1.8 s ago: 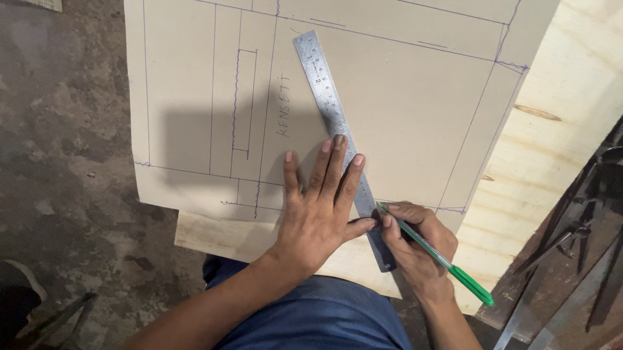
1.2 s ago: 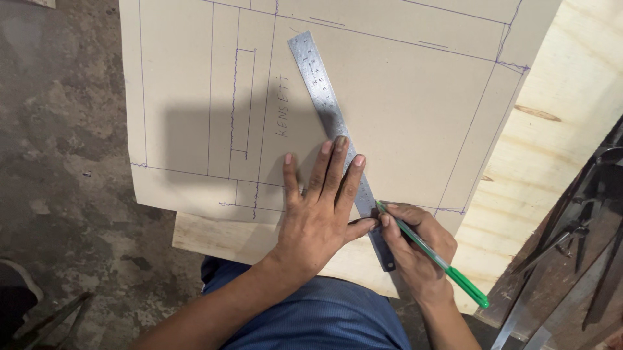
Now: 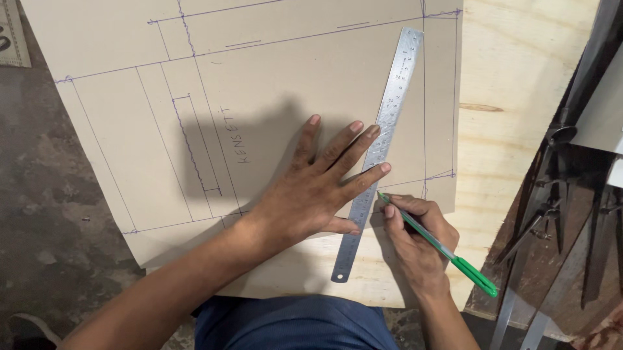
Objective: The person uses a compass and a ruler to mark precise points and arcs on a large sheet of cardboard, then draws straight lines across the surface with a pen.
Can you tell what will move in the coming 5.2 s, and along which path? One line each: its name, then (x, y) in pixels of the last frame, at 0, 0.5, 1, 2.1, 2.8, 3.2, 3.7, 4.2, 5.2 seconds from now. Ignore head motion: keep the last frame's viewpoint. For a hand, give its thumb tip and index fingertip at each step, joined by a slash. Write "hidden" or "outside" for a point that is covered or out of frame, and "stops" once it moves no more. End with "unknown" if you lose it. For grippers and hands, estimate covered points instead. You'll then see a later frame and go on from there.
steel ruler: (377, 156) (381, 158) (384, 161) (324, 157) (298, 150) (293, 144) (293, 140) stops
green ballpoint pen: (438, 244) (435, 247) (435, 248) (449, 232) (433, 217) (437, 224) (445, 220) (451, 223) (455, 233)
left hand: (353, 242)/(389, 167) (353, 245)/(395, 170) (348, 246)/(392, 172) (339, 195)/(351, 145) (330, 204)/(302, 146) (330, 204)/(301, 143) stops
right hand: (389, 209)/(396, 202) (386, 207)/(395, 202) (387, 208)/(395, 202) (413, 211)/(409, 209) (382, 202)/(385, 194) (387, 204)/(389, 199) (390, 203)/(393, 200) (395, 205)/(396, 203) (399, 210)/(402, 208)

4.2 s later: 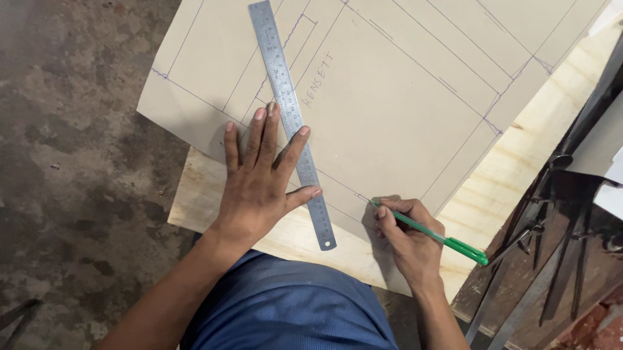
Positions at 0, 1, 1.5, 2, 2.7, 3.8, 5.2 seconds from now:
steel ruler: (293, 126) (295, 126) (292, 124) (239, 141) (232, 134) (234, 132) (234, 128)
green ballpoint pen: (430, 232) (432, 243) (415, 228) (353, 189) (349, 178) (371, 185) (346, 176)
large cardboard sheet with drawn lines: (370, 89) (370, 89) (370, 89) (352, 68) (320, 58) stops
left hand: (319, 198)/(304, 131) (321, 196)/(306, 129) (317, 195)/(300, 128) (282, 198)/(246, 137) (276, 196)/(240, 132) (280, 194)/(243, 132) (276, 190)/(241, 128)
right hand: (380, 210)/(381, 208) (382, 215)/(385, 214) (368, 206)/(372, 203) (308, 176)/(310, 165) (302, 165)/(304, 158) (318, 172)/(322, 167) (295, 165)/(298, 158)

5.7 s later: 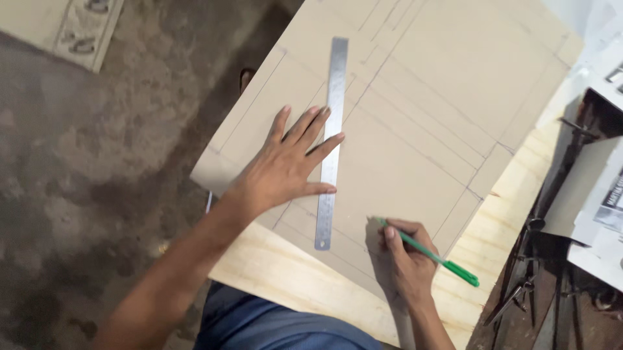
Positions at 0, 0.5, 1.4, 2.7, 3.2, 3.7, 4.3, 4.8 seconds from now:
steel ruler: (332, 145) (322, 189) (325, 129) (325, 125) (349, 126) (359, 131) stops
green ballpoint pen: (429, 254) (433, 247) (407, 196) (403, 199) (417, 192) (414, 193) (407, 196) (406, 199)
large cardboard sheet with drawn lines: (394, 122) (376, 156) (352, 163) stops
left hand: (335, 192)/(339, 132) (334, 240)/(326, 178) (348, 187)/(337, 127) (350, 183)/(338, 123) (325, 190)/(361, 121) (322, 191)/(375, 134) (317, 190)/(372, 137) (315, 191)/(372, 141)
right hand: (391, 230)/(391, 223) (394, 220)/(398, 211) (361, 172)/(366, 170) (359, 171)/(363, 170) (373, 164)/(375, 162) (370, 164)/(374, 162) (367, 165)/(373, 163) (367, 167)/(372, 164)

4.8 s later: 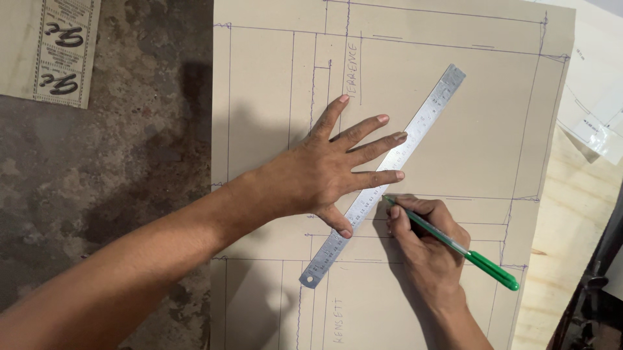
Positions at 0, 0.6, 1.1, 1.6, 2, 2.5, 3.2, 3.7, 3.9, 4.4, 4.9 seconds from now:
steel ruler: (383, 176) (321, 174) (321, 181) (322, 182) (324, 185) (322, 184) (364, 171) (359, 168) (357, 167) (356, 166) (358, 161)
green ballpoint pen: (451, 242) (459, 240) (440, 236) (459, 237) (451, 241) (463, 233) (469, 251) (455, 249) (453, 249) (449, 248) (493, 236)
large cardboard sheet with drawn lines: (382, 204) (382, 204) (382, 204) (382, 204) (382, 204) (382, 204) (323, 211) (332, 179) stops
left hand: (341, 245)/(398, 180) (334, 251)/(329, 166) (334, 257)/(330, 173) (335, 257)/(332, 173) (337, 259)/(332, 174) (334, 254)/(331, 170) (378, 236)/(375, 160) (383, 239)/(365, 160) (385, 238)/(365, 158) (387, 235)/(364, 155) (380, 235)/(372, 151)
right hand: (396, 209)/(401, 204) (400, 210)/(405, 209) (385, 212)/(389, 210) (400, 211)/(404, 210) (392, 215)/(396, 214) (413, 213)/(412, 211) (412, 217)/(414, 209) (400, 218)/(405, 214) (397, 216)/(401, 213) (396, 217)/(398, 211) (430, 203)/(435, 200)

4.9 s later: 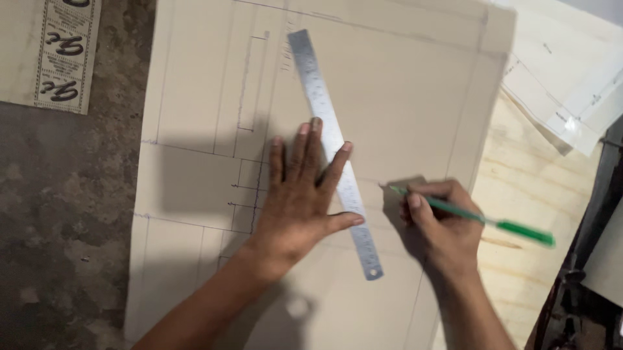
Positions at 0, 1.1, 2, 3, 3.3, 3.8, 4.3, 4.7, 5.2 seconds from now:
steel ruler: (336, 156) (398, 135) (385, 128) (341, 120) (342, 121) (342, 120) (361, 121) (415, 141) (528, 222)
green ballpoint pen: (471, 215) (480, 182) (487, 190) (452, 189) (458, 188) (480, 182) (456, 221) (465, 230) (528, 344)
large cardboard sheet with drawn lines: (311, 194) (311, 194) (311, 194) (311, 194) (311, 194) (311, 194) (311, 194) (349, 154) (370, 72)
left hand: (365, 225)/(347, 143) (374, 209)/(415, 131) (365, 201)/(397, 117) (369, 194)/(348, 104) (369, 195)/(349, 106) (371, 195)/(348, 105) (368, 178)/(351, 95) outside (300, 78)/(281, 62)
right hand: (410, 189)/(414, 186) (422, 160)/(423, 155) (424, 160)/(426, 158) (397, 172)/(400, 163) (403, 169)/(406, 161) (420, 160)/(422, 160) (428, 172)/(420, 163) (456, 213)/(475, 183) (499, 301)/(503, 297)

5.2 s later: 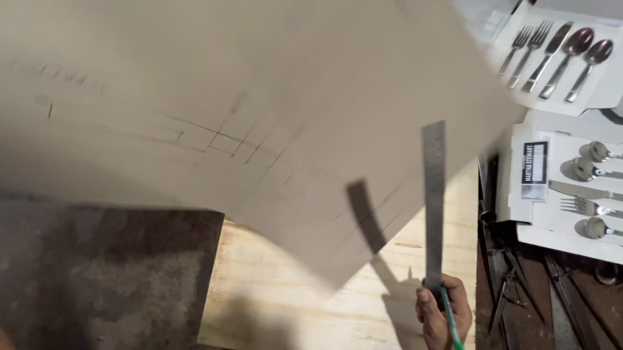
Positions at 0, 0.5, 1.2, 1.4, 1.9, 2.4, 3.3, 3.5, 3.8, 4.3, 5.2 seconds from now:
steel ruler: (434, 214) (429, 202) (272, 244) (268, 240) (250, 241) (249, 241) (246, 243) (246, 239) (254, 233) (288, 226) (289, 227)
green ballpoint pen: (450, 319) (436, 328) (338, 341) (344, 294) (329, 264) (332, 266) (322, 266) (327, 265) (345, 269) (344, 269) (340, 270)
large cardboard sheet with drawn lines: (263, 122) (278, 152) (293, 163) (277, 173) stops
left hand: (206, 135)/(191, 124) (331, 265)/(344, 264) (260, 224)/(239, 192) (289, 274)/(271, 223) (288, 277)/(245, 229) (291, 277)/(243, 229) (293, 275)/(241, 230) (291, 272)/(241, 228) (284, 280)/(257, 218) (283, 289)/(295, 222) (278, 290)/(297, 224)
right hand: (423, 287)/(428, 283) (420, 288)/(434, 265) (316, 310)/(321, 275) (317, 270)/(310, 253) (294, 258)/(296, 250) (293, 259)/(298, 252) (285, 258)/(289, 252) (291, 258)/(296, 252) (310, 257)/(313, 249) (306, 258)/(311, 251) (303, 258)/(309, 253)

